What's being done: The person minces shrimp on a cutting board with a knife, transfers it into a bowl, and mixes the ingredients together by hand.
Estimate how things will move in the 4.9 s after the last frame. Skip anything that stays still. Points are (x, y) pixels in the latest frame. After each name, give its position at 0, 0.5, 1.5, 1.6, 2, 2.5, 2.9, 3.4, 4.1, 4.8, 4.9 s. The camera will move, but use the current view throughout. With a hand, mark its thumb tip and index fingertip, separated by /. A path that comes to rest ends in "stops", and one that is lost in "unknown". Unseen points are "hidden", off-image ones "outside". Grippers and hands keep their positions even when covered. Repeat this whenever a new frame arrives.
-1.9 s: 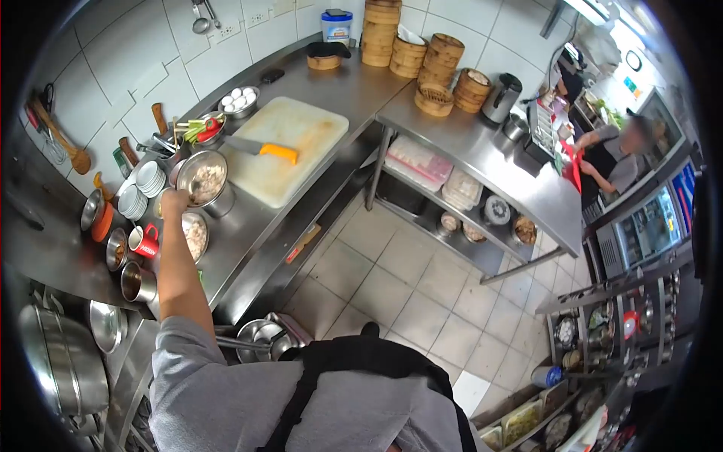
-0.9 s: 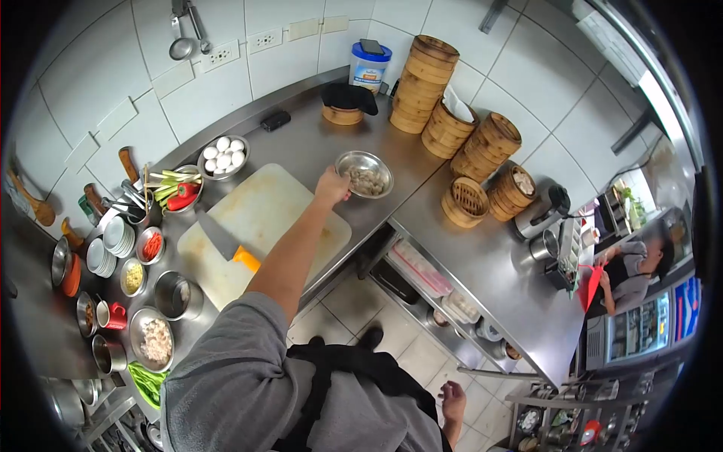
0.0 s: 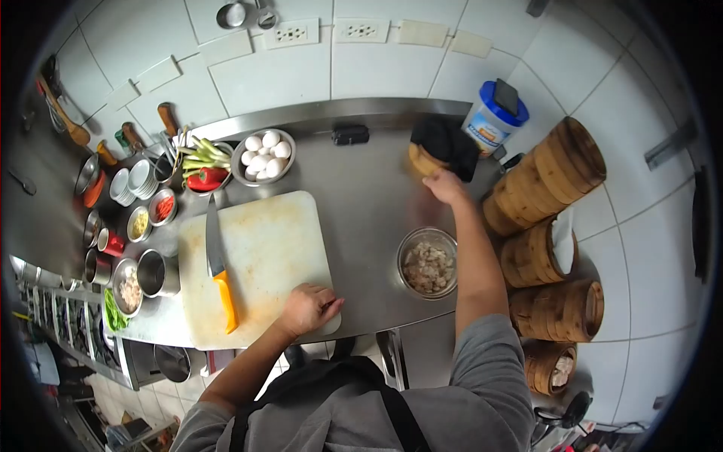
chef's knife with orange handle: (219, 272) (219, 272) (219, 272) (219, 272) (219, 272) (219, 272) (219, 272) (219, 273) (305, 298) (330, 311) (329, 311)
handful of raw shrimp: hidden hidden hidden hidden hidden hidden hidden (144, 288) (204, 265) (262, 244) (263, 246)
left hand: (341, 302)/(329, 305) (340, 301)/(330, 303) (250, 378)/(255, 378) (254, 380)/(259, 380) (247, 371)/(252, 371) (280, 377)/(282, 375) (279, 385)/(282, 381) (194, 348)/(196, 340) (161, 258)/(159, 253) (269, 215)/(264, 194) (274, 216)/(269, 196)
right hand: (425, 180)/(432, 177) (426, 215)/(430, 204) (312, 432)/(311, 428) (315, 437)/(313, 432) (332, 446)/(334, 439) (331, 448)/(339, 443) (361, 441)/(360, 433) (223, 301)/(228, 276) (309, 329)/(311, 304) (321, 332)/(342, 311) (314, 333)/(337, 312)

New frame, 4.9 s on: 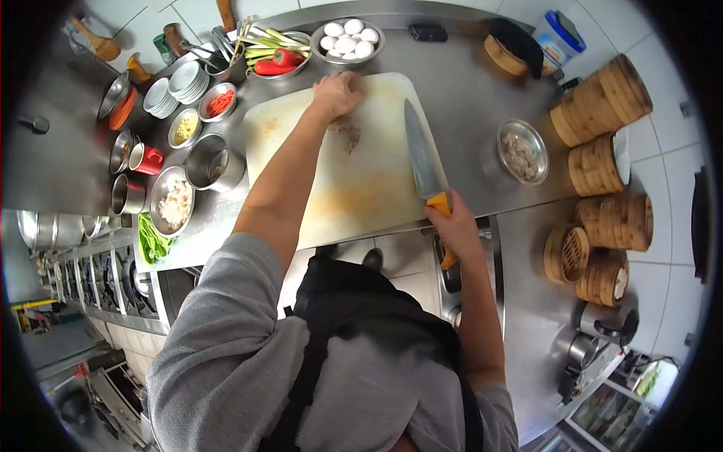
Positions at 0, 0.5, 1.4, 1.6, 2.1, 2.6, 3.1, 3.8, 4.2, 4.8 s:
chef's knife with orange handle: (435, 192) (461, 215) (432, 233) (432, 233) (423, 215) (409, 225) (393, 227) (426, 283) (442, 274) (472, 261)
handful of raw shrimp: (348, 131) (356, 132) (386, 151) (386, 151) (389, 152) (383, 155) (379, 158) (366, 161) (377, 157) (377, 197)
left hand: (364, 97)/(354, 80) (361, 148)/(352, 125) (377, 152)/(372, 145) (376, 151)/(371, 143) (374, 151)/(372, 144) (366, 158)/(361, 154) (361, 155)/(357, 152) (356, 142)/(352, 139) (366, 144)/(362, 140) (396, 166)/(390, 164)
right hand: (428, 212)/(443, 193) (453, 235)/(463, 218) (428, 254)/(435, 213) (426, 256)/(433, 215) (418, 234)/(423, 193) (404, 244)/(412, 203) (388, 251)/(396, 209) (423, 305)/(426, 261) (437, 297)/(448, 255) (465, 281)/(481, 242)

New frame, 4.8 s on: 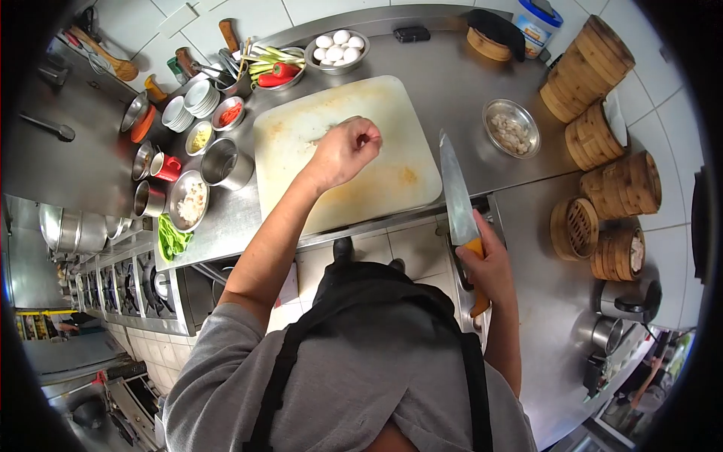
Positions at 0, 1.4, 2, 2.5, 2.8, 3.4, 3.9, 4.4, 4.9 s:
chef's knife with orange handle: (467, 234) (444, 246) (441, 244) (441, 245) (441, 243) (442, 236) (442, 236) (427, 230) (427, 235)
handful of raw shrimp: (323, 137) (323, 137) (332, 142) (347, 145) (334, 151) (323, 170) (328, 169) (328, 169) (330, 154)
left hand: (376, 144)/(372, 144) (322, 166)/(314, 157) (334, 161)/(330, 151) (356, 159)/(349, 146) (346, 159)/(338, 148) (323, 172)/(316, 161) (235, 148)/(228, 144) (300, 150)/(289, 138) (326, 167)/(321, 157)
right hand: (459, 252)/(473, 213) (439, 264)/(447, 223) (438, 262)/(447, 222) (438, 260)/(445, 221) (438, 258)/(443, 218) (437, 254)/(446, 219) (439, 251)/(446, 220) (426, 247)/(430, 214) (423, 252)/(428, 220)

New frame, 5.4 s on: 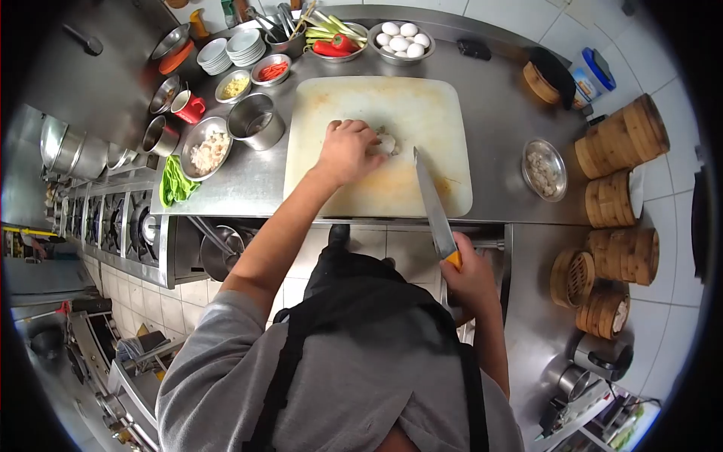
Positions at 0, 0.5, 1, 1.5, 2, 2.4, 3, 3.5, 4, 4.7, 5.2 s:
chef's knife with orange handle: (448, 249) (454, 241) (439, 208) (440, 203) (415, 196) (407, 185) (412, 195) (409, 197) (410, 192) (409, 195) (392, 187)
handful of raw shrimp: (385, 144) (392, 143) (381, 147) (375, 149) (377, 149) (380, 150) (379, 150) (377, 150) (373, 151) (367, 154) (366, 154)
left hand: (378, 158)/(373, 143) (381, 159)/(380, 145) (370, 161)/(371, 148) (365, 155)/(362, 151) (373, 161)/(371, 147) (374, 158)/(373, 149) (370, 157)/(369, 149) (370, 156)/(369, 150) (366, 158)/(366, 149) (363, 161)/(362, 151) (360, 160)/(361, 149)
right hand: (444, 263)/(452, 234) (451, 254)/(464, 224) (436, 225)/(447, 191) (437, 218)/(446, 185) (417, 212)/(418, 166) (412, 211)/(405, 169) (417, 216)/(411, 175) (414, 221)/(406, 179) (416, 222)/(409, 178) (415, 223)/(409, 181) (401, 208)/(392, 170)

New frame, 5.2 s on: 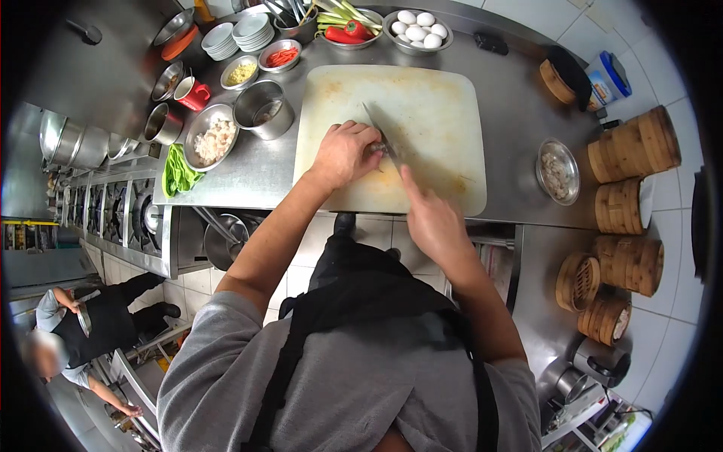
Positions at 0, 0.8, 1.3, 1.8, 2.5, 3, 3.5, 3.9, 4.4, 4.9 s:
chef's knife with orange handle: (407, 184) (423, 185) (407, 184) (397, 179) (389, 173) (394, 185) (396, 186) (381, 173) (388, 184) (388, 183)
left hand: (374, 154)/(375, 143) (371, 159)/(371, 144) (364, 156)/(366, 141) (367, 155)/(368, 148) (363, 153)/(364, 147) (360, 155)/(360, 148) (357, 156)/(355, 150) (356, 157)/(354, 150) (354, 158)/(351, 151) (349, 163)/(347, 151)
right hand: (415, 207)/(408, 166) (425, 203)/(420, 161) (414, 209)/(409, 167) (405, 209)/(398, 168) (400, 203)/(391, 162) (403, 213)/(393, 170) (405, 215)/(398, 173) (391, 200)/(382, 160) (396, 213)/(387, 171) (397, 213)/(388, 169)

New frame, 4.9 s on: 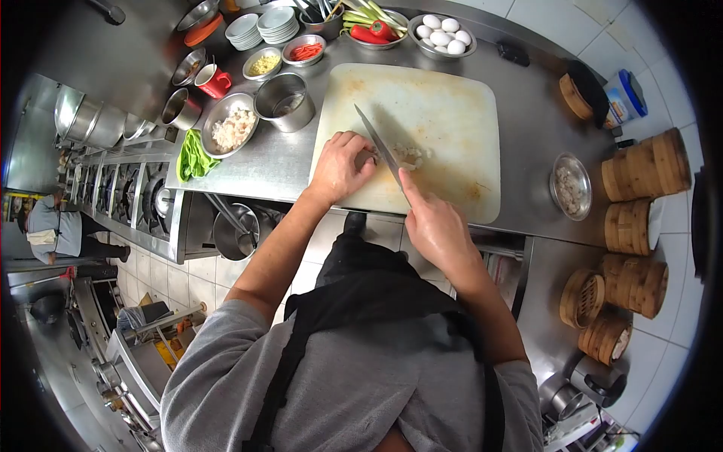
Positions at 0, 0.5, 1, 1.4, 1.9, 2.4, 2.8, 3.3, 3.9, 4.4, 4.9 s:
chef's knife with orange handle: (404, 184) (393, 178) (447, 191) (440, 189) (430, 191) (425, 211) (450, 212) (448, 223) (367, 171) (250, 121) (277, 147)
handful of raw shrimp: (407, 156) (407, 158) (405, 161) (411, 141) (377, 150) (377, 150) (377, 150) (397, 156) (317, 103) (214, 126) (214, 126)
left hand: (367, 161)/(366, 149) (369, 160)/(366, 149) (383, 158)/(383, 149) (416, 156)/(403, 120) (424, 149)/(424, 111) (396, 112)/(401, 94) (394, 105)/(394, 89) (395, 175)/(396, 139) (332, 118)/(331, 97) (206, 132)/(200, 116) (216, 111)/(212, 109)
right hand: (412, 214)/(406, 170) (402, 206)/(395, 165) (450, 215)/(445, 171) (451, 211)/(442, 177) (440, 210)/(432, 180) (431, 231)/(427, 199) (451, 235)/(455, 203) (438, 233)/(451, 213) (357, 182)/(368, 154) (259, 134)/(254, 113) (269, 161)/(282, 137)

